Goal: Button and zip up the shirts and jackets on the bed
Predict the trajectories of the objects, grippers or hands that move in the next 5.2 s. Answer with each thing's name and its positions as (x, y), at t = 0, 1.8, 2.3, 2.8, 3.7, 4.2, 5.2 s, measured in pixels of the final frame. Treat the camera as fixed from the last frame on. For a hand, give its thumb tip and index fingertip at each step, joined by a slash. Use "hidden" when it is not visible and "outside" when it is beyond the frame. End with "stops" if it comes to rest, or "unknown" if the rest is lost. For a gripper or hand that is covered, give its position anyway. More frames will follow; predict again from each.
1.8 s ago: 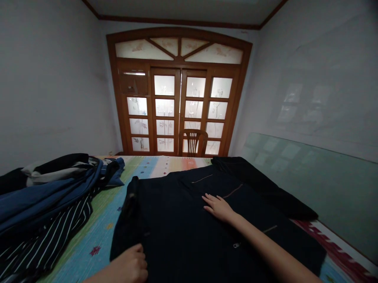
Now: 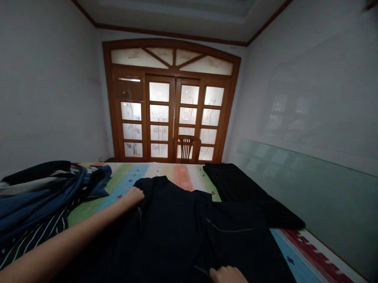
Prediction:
navy zip-up jacket: (180, 236) (170, 225) (166, 227) (166, 227) (166, 218) (164, 213) (167, 216)
right hand: (212, 282)/outside (199, 225)/(198, 228) (209, 251)/(208, 229) (206, 257)/(202, 238) (202, 216)/(194, 209) (185, 198)/(180, 199) (189, 259)/(179, 248)

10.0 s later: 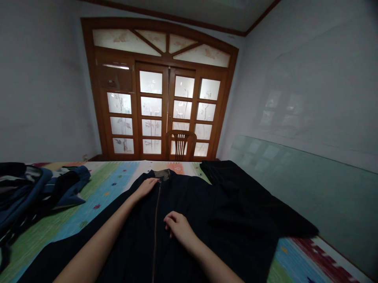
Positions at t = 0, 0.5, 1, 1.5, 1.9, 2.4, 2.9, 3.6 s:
navy zip-up jacket: (159, 232) (161, 234) (161, 236) (160, 237) (159, 241) (157, 242) (152, 241) (155, 243)
left hand: (158, 179)/(161, 182) (174, 190)/(172, 193) (178, 197)/(170, 204) (179, 189)/(172, 198) (179, 191)/(170, 202) (178, 198)/(169, 209) (155, 179)/(151, 187) (172, 194)/(162, 198)
right hand: (168, 220)/(164, 222) (173, 200)/(169, 205) (171, 202)/(170, 215) (169, 198)/(169, 214) (167, 203)/(166, 220) (165, 208)/(164, 227) (147, 230)/(152, 250) (161, 216)/(158, 229)

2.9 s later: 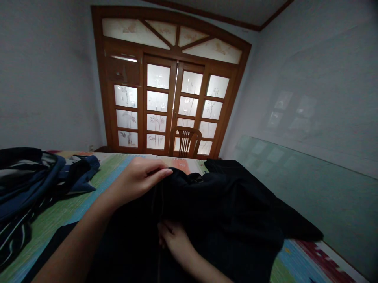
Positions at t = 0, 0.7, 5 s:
navy zip-up jacket: (165, 230) (164, 232) (161, 245)
left hand: (170, 172)/(165, 179) (180, 188)/(170, 191) unknown
right hand: (157, 219)/(161, 238) (170, 208)/(166, 219) (244, 258)/(224, 239)

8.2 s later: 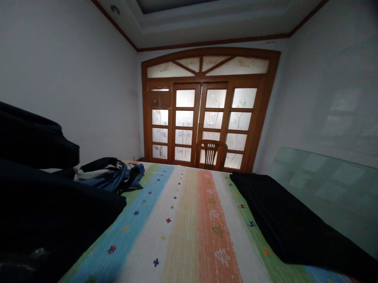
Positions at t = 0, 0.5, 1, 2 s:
navy zip-up jacket: hidden (91, 186) (110, 189) (110, 189)

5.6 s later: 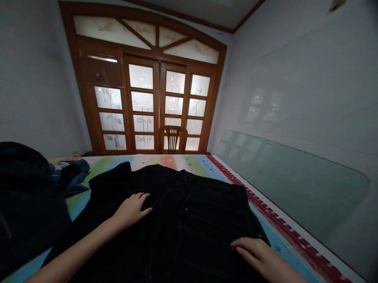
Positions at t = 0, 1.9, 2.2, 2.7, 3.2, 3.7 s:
black button-up denim jacket: (171, 224) (170, 222) (167, 222) (167, 217) stops
left hand: (150, 208)/(149, 195) (155, 277)/outside (129, 202)/(134, 205) (117, 197)/(123, 191) (128, 197)/(130, 191) (129, 196)/(132, 191)
right hand: (236, 248)/(229, 247) (248, 191)/(238, 192) (201, 189)/(192, 187) (129, 199)/(132, 194) (134, 193)/(133, 194) (138, 188)/(137, 192)

